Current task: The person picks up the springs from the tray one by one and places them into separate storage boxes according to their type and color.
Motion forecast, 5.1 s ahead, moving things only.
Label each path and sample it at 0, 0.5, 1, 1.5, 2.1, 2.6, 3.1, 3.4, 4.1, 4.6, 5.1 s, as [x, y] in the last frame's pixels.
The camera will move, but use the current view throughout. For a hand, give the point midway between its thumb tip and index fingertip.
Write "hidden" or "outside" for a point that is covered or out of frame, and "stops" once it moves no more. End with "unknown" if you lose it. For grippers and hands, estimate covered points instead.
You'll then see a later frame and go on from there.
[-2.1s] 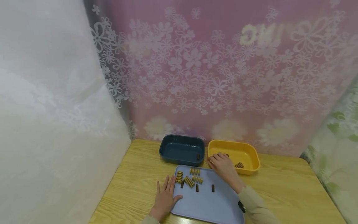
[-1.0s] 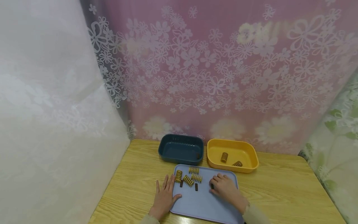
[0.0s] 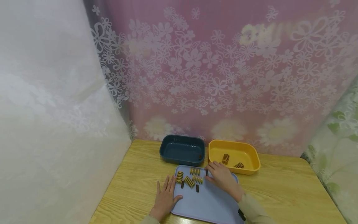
small brown spring: [207, 172] [199, 156] [192, 153] hidden hidden hidden hidden hidden hidden hidden hidden
thin yellow spring: [197, 180] [197, 180] [197, 180] [197, 180] [197, 180] [197, 180] [195, 178] [195, 178] [200, 175] [210, 163] [216, 155]
right hand: [209, 173] [201, 158] [194, 156] [195, 158] [195, 155] [197, 167] [198, 176] [200, 177] [204, 175] [212, 164] [219, 155]

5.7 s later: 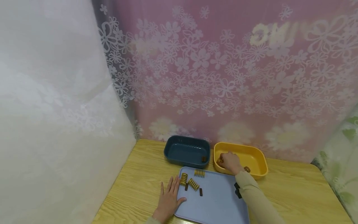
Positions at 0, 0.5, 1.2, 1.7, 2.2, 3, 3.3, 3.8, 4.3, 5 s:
small brown spring: [201, 192] [201, 192] [201, 192] [201, 192] [201, 191] [205, 176] [202, 163] [199, 153] hidden hidden
right hand: [224, 162] [222, 156] [209, 171] [204, 188] [204, 192] [208, 177] [205, 164] [202, 155] [202, 158] [200, 154]

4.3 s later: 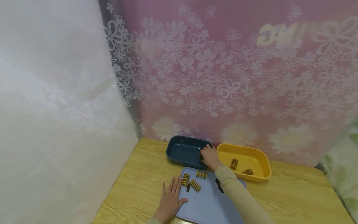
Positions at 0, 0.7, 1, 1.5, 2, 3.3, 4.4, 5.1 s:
yellow spring: [195, 185] [195, 185] [195, 185] [195, 185] [194, 184] [212, 172] [244, 162] hidden
right hand: [205, 159] [203, 155] [203, 157] [198, 176] [197, 183] [215, 172] [248, 161] [243, 159]

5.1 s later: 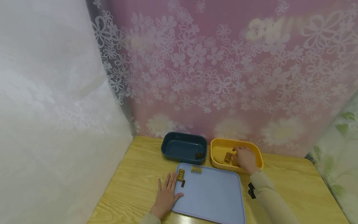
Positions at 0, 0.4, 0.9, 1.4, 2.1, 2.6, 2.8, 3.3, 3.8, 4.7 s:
yellow spring: [196, 169] [196, 169] [196, 169] [196, 169] [196, 169] [193, 173] [194, 173] [202, 166] [221, 156] [237, 158]
right hand: [236, 153] [229, 152] [216, 153] [205, 161] [200, 170] [197, 174] [198, 173] [205, 166] [224, 155] [239, 158]

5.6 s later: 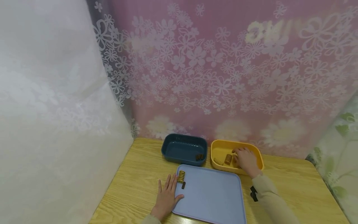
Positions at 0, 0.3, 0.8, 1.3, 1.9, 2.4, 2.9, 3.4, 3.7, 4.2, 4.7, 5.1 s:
small brown spring: [183, 185] [183, 185] [183, 185] [183, 185] [184, 185] [189, 178] [191, 168] [195, 154] [194, 152] [194, 155] hidden hidden
right hand: [236, 154] [228, 152] [208, 158] [192, 177] [188, 186] [192, 179] [195, 168] [198, 155] [197, 155] [197, 156] [195, 150] [189, 156]

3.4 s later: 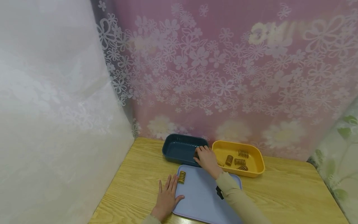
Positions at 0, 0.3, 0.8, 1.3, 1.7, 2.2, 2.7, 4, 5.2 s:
thick yellow spring: [182, 177] [182, 177] [182, 177] [182, 177] [182, 177] [182, 177] [182, 176] [183, 178] [201, 162]
right hand: [199, 155] [198, 156] [198, 157] [196, 151] [190, 157] [183, 174] [184, 176] [185, 177] [203, 162]

